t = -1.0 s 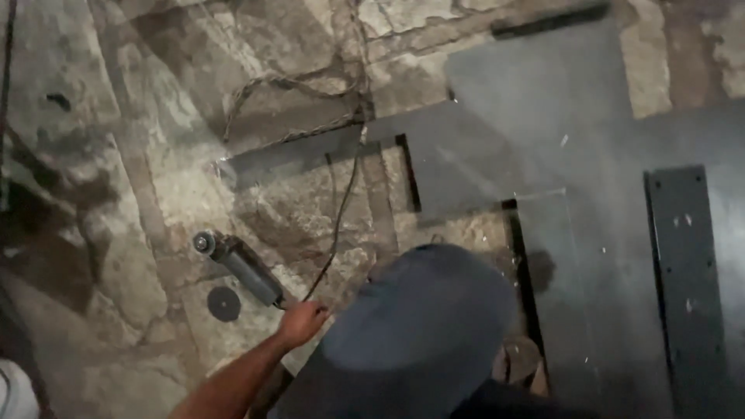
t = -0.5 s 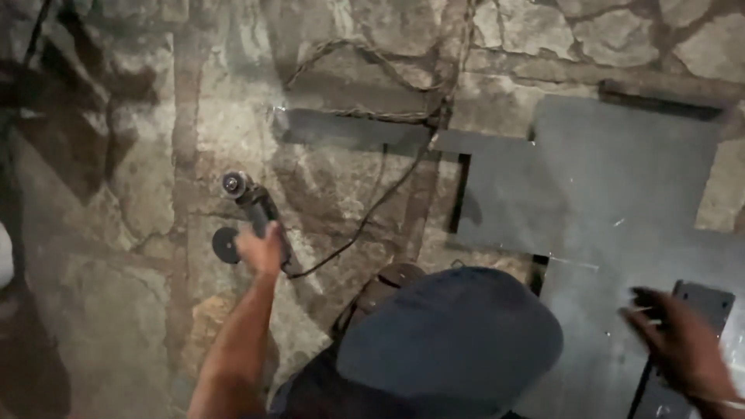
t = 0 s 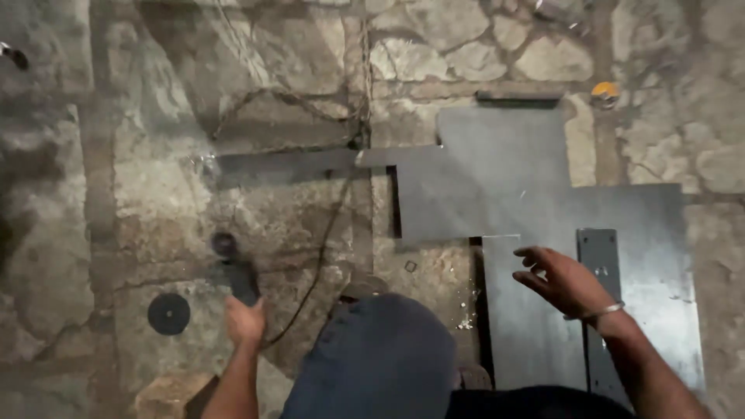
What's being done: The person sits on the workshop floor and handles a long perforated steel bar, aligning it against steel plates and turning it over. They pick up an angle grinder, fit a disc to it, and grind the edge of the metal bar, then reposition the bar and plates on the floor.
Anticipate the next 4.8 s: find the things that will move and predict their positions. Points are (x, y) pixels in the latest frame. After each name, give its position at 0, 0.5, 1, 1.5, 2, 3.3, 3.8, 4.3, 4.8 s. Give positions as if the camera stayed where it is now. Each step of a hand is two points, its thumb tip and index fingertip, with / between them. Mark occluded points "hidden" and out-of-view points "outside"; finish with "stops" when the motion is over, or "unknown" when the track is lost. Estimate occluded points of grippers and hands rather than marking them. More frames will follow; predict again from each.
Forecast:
corded angle grinder: (237, 275) (312, 168) (345, 215) stops
long dark flat steel bar: (518, 99) (518, 99) (518, 99) (518, 99) (518, 99) (548, 177) (529, 170) (478, 199) (451, 182)
short thick steel bar: hidden hidden hidden hidden hidden (372, 246) (355, 245) (283, 262) (320, 257)
left hand: (262, 295)/(230, 297) (323, 191)/(310, 183) (478, 86)/(479, 66) (491, 75)/(473, 35) (495, 84)/(478, 40) (362, 263)/(339, 250) (367, 273)/(360, 245) (294, 266)/(299, 262) (324, 255)/(327, 252)
right hand: (519, 272)/(523, 252) (599, 102)/(601, 102) (610, 72)/(619, 63) unknown

